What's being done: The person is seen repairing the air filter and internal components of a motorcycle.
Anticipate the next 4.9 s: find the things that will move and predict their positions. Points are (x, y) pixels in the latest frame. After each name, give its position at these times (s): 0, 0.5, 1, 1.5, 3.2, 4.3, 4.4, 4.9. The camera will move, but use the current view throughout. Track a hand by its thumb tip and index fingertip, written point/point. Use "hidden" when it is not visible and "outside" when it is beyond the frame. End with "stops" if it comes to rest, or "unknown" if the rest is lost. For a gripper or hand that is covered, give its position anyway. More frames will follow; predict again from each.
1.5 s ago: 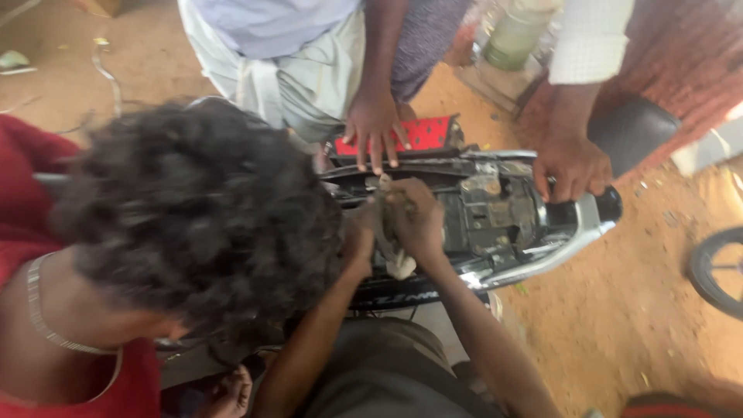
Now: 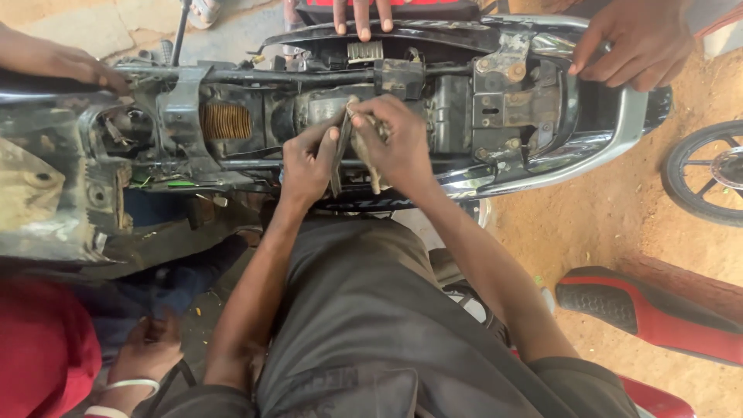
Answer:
black plastic air filter cover: (339, 153) (329, 174) (339, 151) (344, 166) (304, 198) (289, 233) (293, 203) (279, 227)
beige cloth rag: (368, 153) (366, 148) (373, 155) (371, 165) (387, 166) (312, 194) (305, 259) (325, 224)
left hand: (336, 130)/(339, 107) (340, 156)/(333, 133) (353, 172)/(340, 125) (362, 180)/(356, 137) (301, 185)/(305, 185) (264, 208)/(290, 217) (266, 204)/(292, 207) (263, 203)/(290, 197)
right hand: (360, 115)/(359, 106) (350, 137)/(349, 126) (362, 137)/(361, 127) (366, 138)/(372, 138) (388, 142)/(399, 134) (310, 204)/(306, 176) (329, 213)/(327, 184) (322, 222)/(313, 209)

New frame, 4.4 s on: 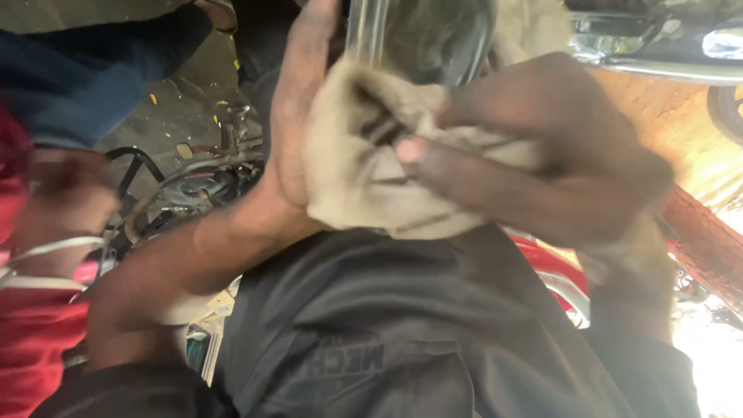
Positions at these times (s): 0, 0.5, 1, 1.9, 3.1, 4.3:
black plastic air filter cover: (418, 49) (355, 80) (361, 70) (354, 20) outside outside
beige cloth rag: (389, 157) (460, 114) (462, 26) (421, 11) outside outside
left hand: (351, 22)/(413, 57) (335, 13)/(386, 14) outside/(357, 23) unknown
right hand: (473, 94)/(510, 35) (456, 109)/(459, 80) (456, 48)/(443, 29) (391, 27)/outside (363, 9)/outside (365, 36)/outside

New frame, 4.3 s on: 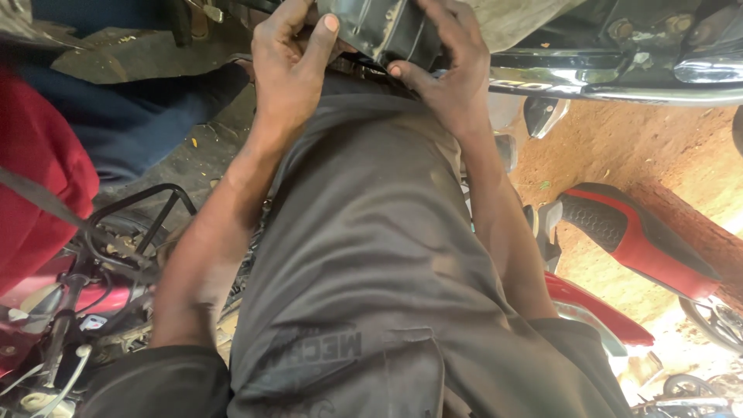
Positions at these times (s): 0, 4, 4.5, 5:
black plastic air filter cover: (387, 29) (315, 2) (323, 14) (332, 6)
left hand: (336, 16)/(342, 8) (304, 8)/outside unknown
right hand: (387, 70)/outside (335, 0)/outside (328, 5)/outside (337, 14)/(364, 4)

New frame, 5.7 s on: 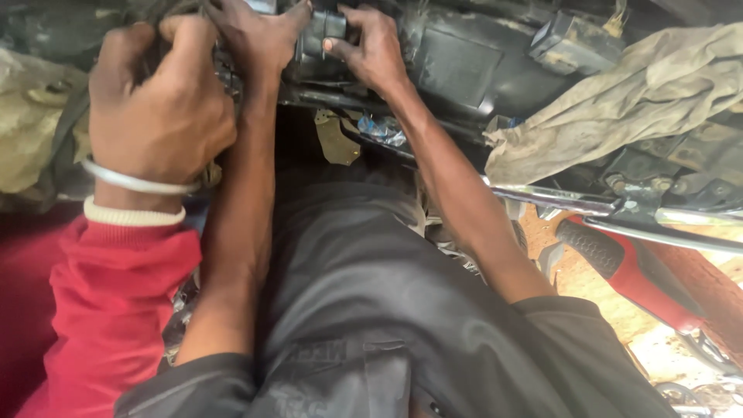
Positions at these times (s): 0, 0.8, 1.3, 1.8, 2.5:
black plastic air filter cover: (318, 37) (321, 21) (308, 21) (308, 4) (324, 1)
left hand: (143, 26)/(149, 66) (123, 26)/(116, 47) outside (273, 88)/(245, 63) (313, 12)/outside
right hand: (327, 44)/(333, 3) (330, 27)/(336, 8) (326, 17)/outside (333, 1)/outside (332, 15)/(342, 4)

